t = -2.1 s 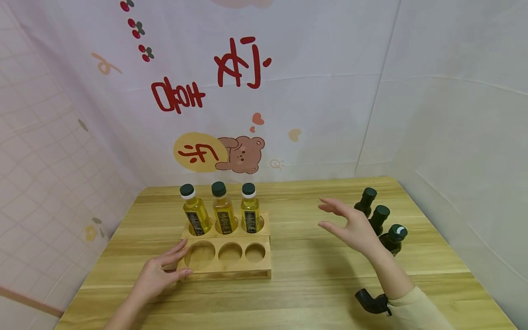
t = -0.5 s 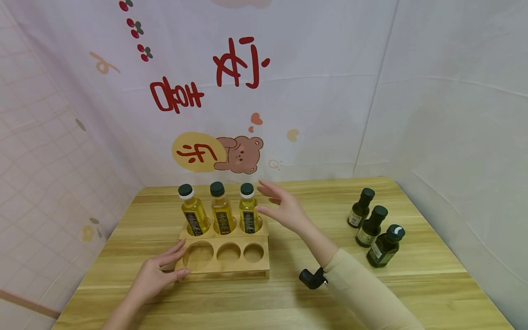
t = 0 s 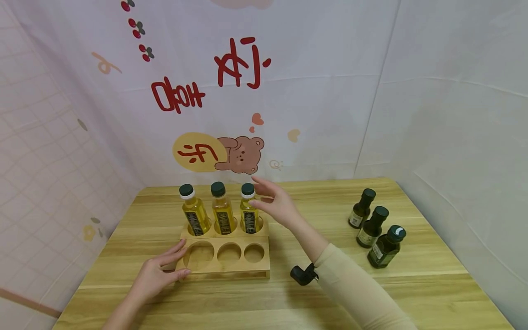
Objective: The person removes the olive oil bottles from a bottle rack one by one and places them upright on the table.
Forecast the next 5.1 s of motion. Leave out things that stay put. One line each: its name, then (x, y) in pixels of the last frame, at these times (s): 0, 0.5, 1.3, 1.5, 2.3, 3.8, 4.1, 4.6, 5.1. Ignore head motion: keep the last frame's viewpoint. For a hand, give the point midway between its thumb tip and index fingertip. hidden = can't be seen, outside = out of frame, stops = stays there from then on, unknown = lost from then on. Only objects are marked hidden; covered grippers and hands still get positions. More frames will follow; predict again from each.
yellow olive oil bottle with white collar: (249, 211) (249, 211) (249, 211) (250, 208) (274, 200) (334, 201) stops
right hand: (251, 190) (246, 191) (245, 193) (247, 189) (277, 177) (340, 179) (343, 179) (344, 178) (349, 177)

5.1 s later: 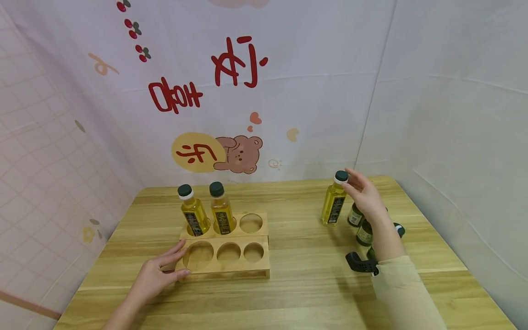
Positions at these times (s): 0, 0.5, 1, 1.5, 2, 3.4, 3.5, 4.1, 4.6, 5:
right hand: (347, 175) (356, 176) (348, 184) (319, 198) (284, 210) (220, 192) stops

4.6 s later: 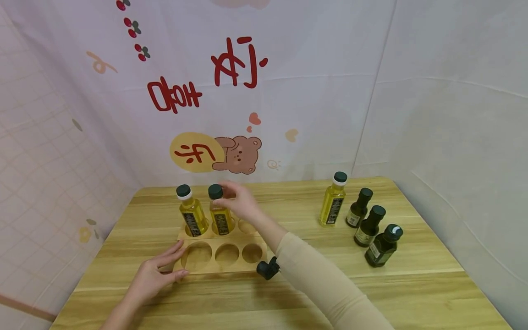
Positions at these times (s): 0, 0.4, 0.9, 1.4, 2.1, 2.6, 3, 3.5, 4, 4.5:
amber olive oil bottle with green cap: (219, 212) (220, 210) (225, 200) (245, 199) (293, 214) (320, 221) (334, 221) (342, 220) stops
right hand: (213, 193) (215, 191) (221, 178) (244, 176) (300, 190) (328, 197) (343, 199) (351, 199) stops

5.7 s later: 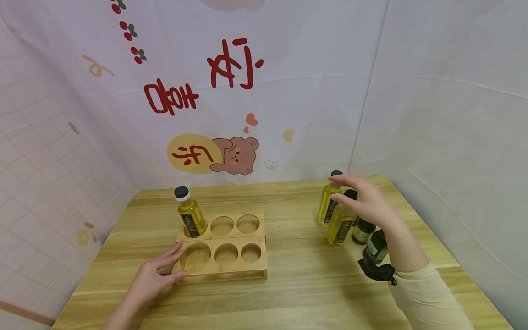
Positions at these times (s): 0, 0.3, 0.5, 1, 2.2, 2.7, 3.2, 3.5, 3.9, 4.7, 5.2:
yellow olive oil bottle with white collar: (190, 214) (190, 214) (190, 214) (190, 214) (190, 214) (190, 214) (190, 214) (190, 214) (189, 216) (199, 208) (246, 211)
right hand: (331, 189) (318, 192) (307, 196) (277, 207) (207, 211) (189, 197) (179, 194) (178, 196) (177, 201) (192, 188) (246, 189)

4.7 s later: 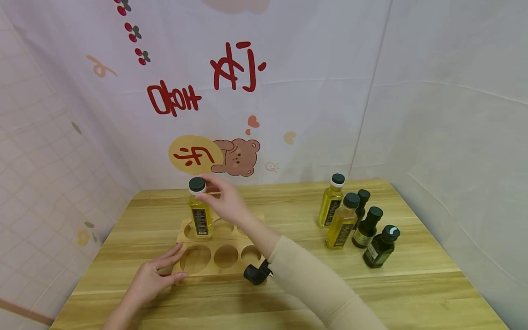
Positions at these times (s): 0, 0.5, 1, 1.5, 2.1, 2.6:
yellow olive oil bottle with white collar: (200, 209) (247, 213) (309, 231) (349, 242) (355, 243) (355, 244)
right hand: (194, 189) (247, 191) (315, 210) (358, 223) (366, 224) (364, 216)

